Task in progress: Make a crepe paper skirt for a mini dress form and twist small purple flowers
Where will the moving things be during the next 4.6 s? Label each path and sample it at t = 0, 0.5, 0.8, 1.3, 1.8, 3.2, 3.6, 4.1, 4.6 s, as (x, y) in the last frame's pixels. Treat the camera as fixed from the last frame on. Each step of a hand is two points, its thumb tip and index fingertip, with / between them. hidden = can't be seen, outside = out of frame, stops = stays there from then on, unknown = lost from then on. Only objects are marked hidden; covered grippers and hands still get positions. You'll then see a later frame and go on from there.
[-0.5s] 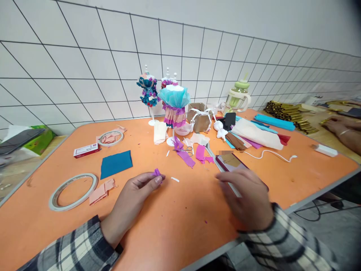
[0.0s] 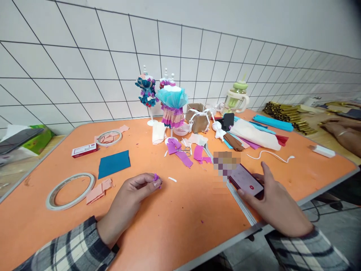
small purple crepe paper flower: (156, 178) (154, 175) (149, 179) (154, 184) (154, 178) (151, 181) (154, 186) (155, 188) (154, 183)
smartphone in dark red case: (243, 178) (252, 166) (261, 173) stops
left hand: (160, 181)/(160, 184) (152, 189)/(156, 180) (150, 196)/(155, 183) (159, 190)/(160, 190) (159, 185)/(158, 181) (154, 181)/(154, 183) (157, 187)/(157, 191) (158, 187)/(155, 195) (155, 181)/(155, 184)
right hand: (245, 185)/(262, 162) (243, 176)/(242, 157) (160, 172)/(153, 165) (155, 183)/(158, 182) (155, 176)/(160, 177) (155, 180)/(156, 182) (156, 184)/(156, 184) (154, 186)/(156, 186) (156, 180)/(159, 182)

